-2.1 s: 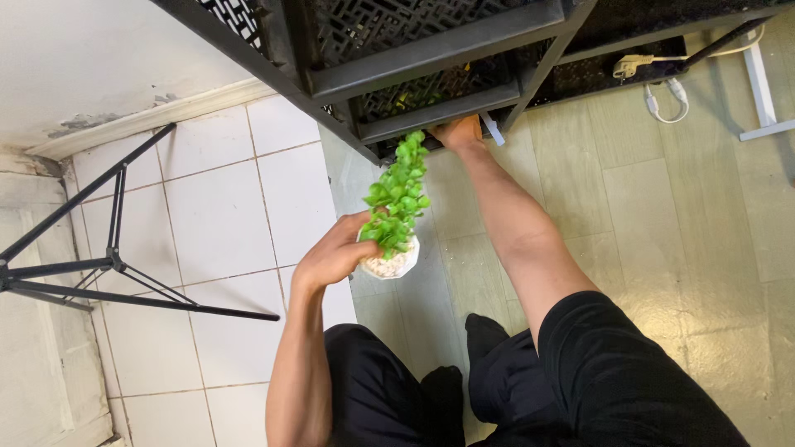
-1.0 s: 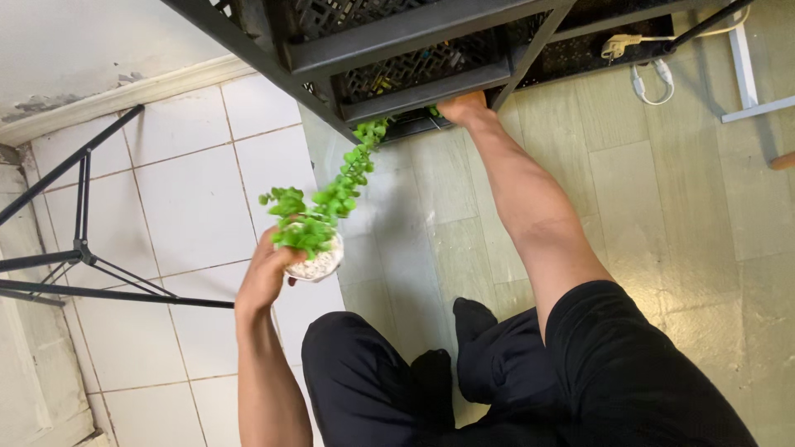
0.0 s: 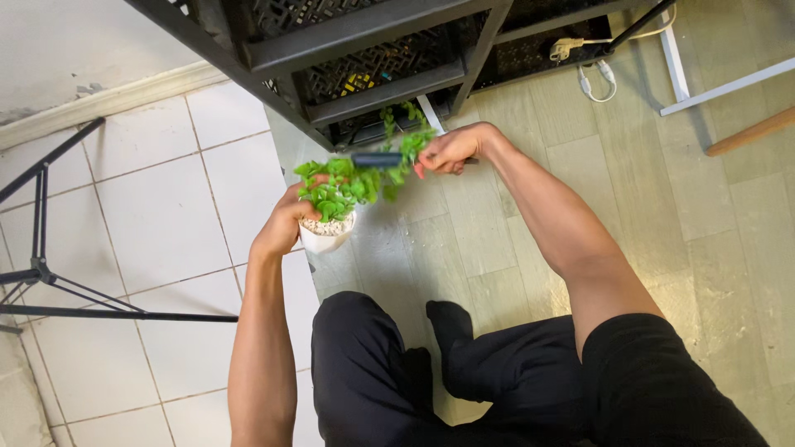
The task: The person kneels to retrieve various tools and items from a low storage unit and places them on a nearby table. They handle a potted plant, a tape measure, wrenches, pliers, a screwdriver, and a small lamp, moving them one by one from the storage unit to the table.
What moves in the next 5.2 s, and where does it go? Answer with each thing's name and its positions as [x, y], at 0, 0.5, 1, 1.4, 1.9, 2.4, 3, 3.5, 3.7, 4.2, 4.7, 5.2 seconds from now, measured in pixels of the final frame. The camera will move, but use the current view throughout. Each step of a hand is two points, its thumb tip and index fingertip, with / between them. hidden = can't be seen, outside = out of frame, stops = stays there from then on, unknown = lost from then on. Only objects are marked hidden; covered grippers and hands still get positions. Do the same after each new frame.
trailing green plant in white pot: [329, 209] [307, 232] [258, 326] outside hidden hidden hidden hidden hidden hidden hidden hidden
blue-handled metal file: [400, 160] [382, 138] [489, 218] hidden hidden hidden hidden hidden hidden hidden hidden hidden
left hand: [313, 215]/[340, 182] [283, 249]/[318, 193] [227, 373]/[255, 275] outside unknown
right hand: [424, 166]/[430, 178] [395, 174]/[413, 158] [489, 235]/[525, 230] outside outside unknown

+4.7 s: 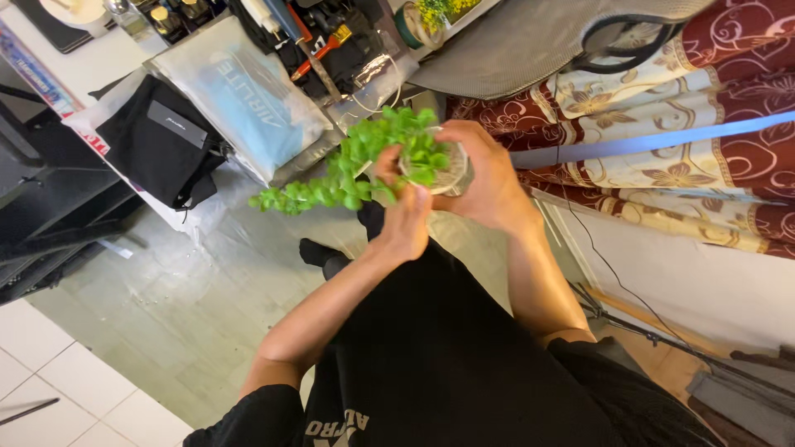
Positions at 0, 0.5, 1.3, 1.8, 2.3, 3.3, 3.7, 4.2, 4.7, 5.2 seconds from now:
trailing green plant in white pot: [425, 161] [506, 100] [437, 96] [445, 104] [452, 116] [462, 31] [462, 31] [462, 31] hidden hidden
left hand: [425, 183]/[422, 139] [457, 146]/[425, 90] [433, 129]/[408, 107] [426, 130]/[411, 108] [423, 145]/[411, 129] [305, 434]/[295, 435] outside outside outside [57, 418]/[57, 413]
right hand: [424, 201]/[439, 134] [510, 126]/[528, 75] [435, 114]/[462, 75] [446, 129]/[486, 78] [440, 148]/[469, 81] [319, 405]/[274, 392] outside outside outside/[50, 440] [99, 399]/[109, 380]

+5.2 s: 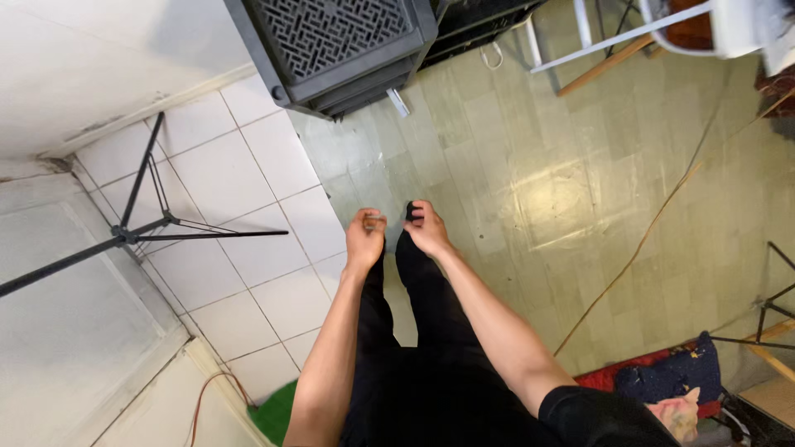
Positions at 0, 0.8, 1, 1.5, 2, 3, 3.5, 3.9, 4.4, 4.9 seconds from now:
light blue paw-tipped ruler: [397, 102] [409, 120] [403, 120] [398, 140] [393, 160] [504, 316] [630, 420] [693, 432] outside outside
left hand: [383, 218]/[377, 212] [395, 166]/[393, 165] [389, 149]/[390, 147] [362, 138]/[378, 131] [351, 159]/[361, 155] [530, 354]/[536, 380] outside outside outside outside
right hand: [404, 218]/[416, 199] [407, 132]/[413, 132] [408, 134]/[410, 133] [420, 141]/[417, 140] [436, 136]/[429, 146] [640, 372]/[623, 402] outside outside outside outside

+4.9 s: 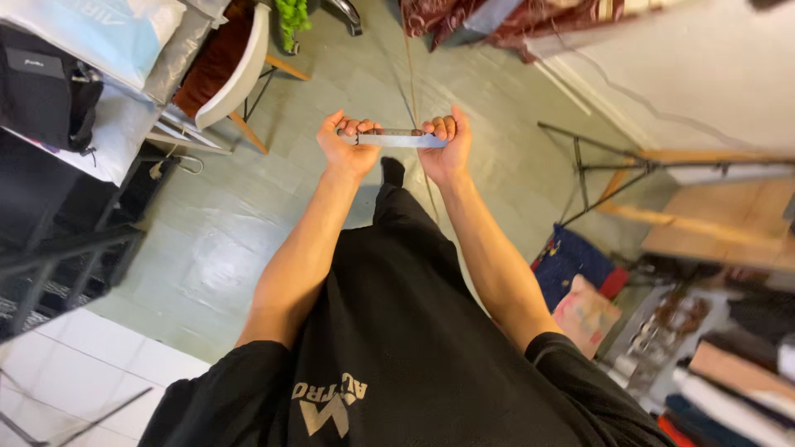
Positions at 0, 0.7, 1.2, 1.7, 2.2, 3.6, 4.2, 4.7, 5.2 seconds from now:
light blue paw-tipped ruler: [393, 138] outside outside outside outside outside hidden hidden hidden
left hand: [339, 112]/[341, 128] outside outside outside outside [374, 274]/[375, 280] [270, 408]/[273, 407] [185, 425]/[187, 425] [157, 384]/[158, 382]
right hand: [457, 109]/[453, 141] outside outside outside outside [349, 250]/[348, 255] [240, 400]/[245, 402] [183, 398]/[183, 402] [179, 348]/[178, 351]

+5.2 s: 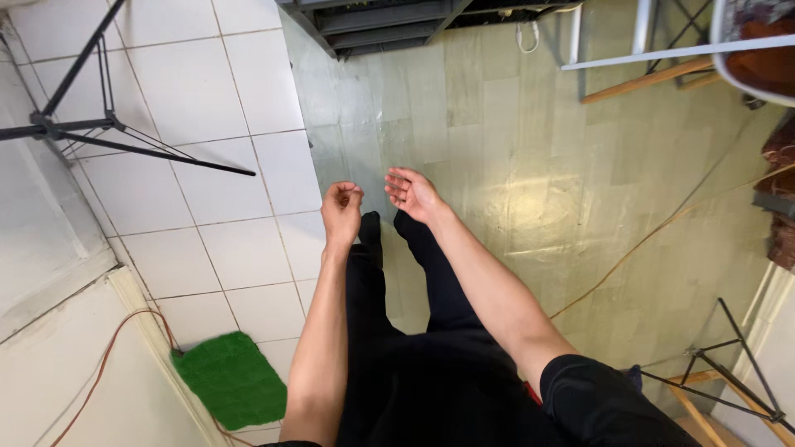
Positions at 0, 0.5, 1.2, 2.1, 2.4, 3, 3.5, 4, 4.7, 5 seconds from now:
silver open-ended wrench: hidden hidden [366, 98] [352, 123] [358, 128] [382, 263] [501, 381] outside [779, 417] outside
black-handled screwdriver: hidden hidden hidden hidden [395, 95] [421, 250] [524, 374] outside outside outside
left hand: [356, 190]/[355, 186] [364, 129]/[359, 126] [341, 89]/[346, 104] [340, 110]/[344, 111] [340, 119]/[347, 120] [356, 241]/[372, 234] [475, 334]/[493, 335] [617, 435]/[615, 441] [756, 378]/[765, 375] outside
right hand: [400, 171]/[390, 171] [367, 81]/[363, 88] [372, 112]/[367, 115] [410, 100]/[411, 97] [404, 116]/[402, 111] [452, 245]/[441, 246] [559, 362]/[545, 364] outside outside outside

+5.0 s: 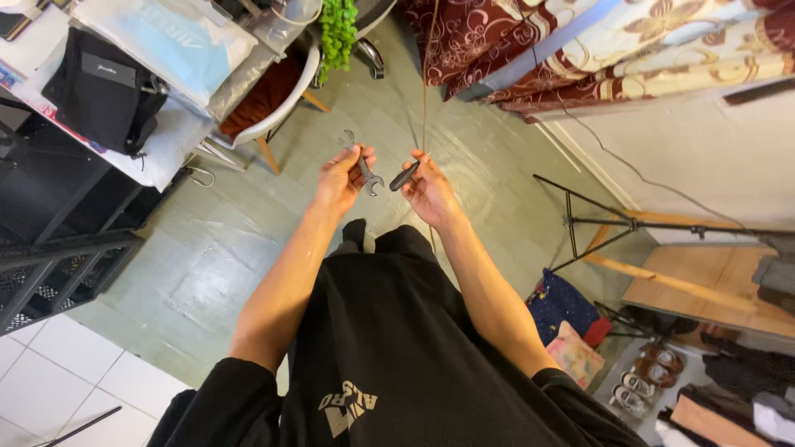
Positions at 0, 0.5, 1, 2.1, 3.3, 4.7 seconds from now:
silver open-ended wrench: [361, 163] [365, 50] outside outside outside hidden
black-handled screwdriver: [405, 175] [390, 18] outside hidden hidden hidden
left hand: [354, 152]/[361, 149] [356, 53]/[352, 45] [285, 2]/outside outside [409, 159]/[399, 168] outside
right hand: [428, 159]/[414, 157] outside outside outside [391, 107]/[385, 110] outside

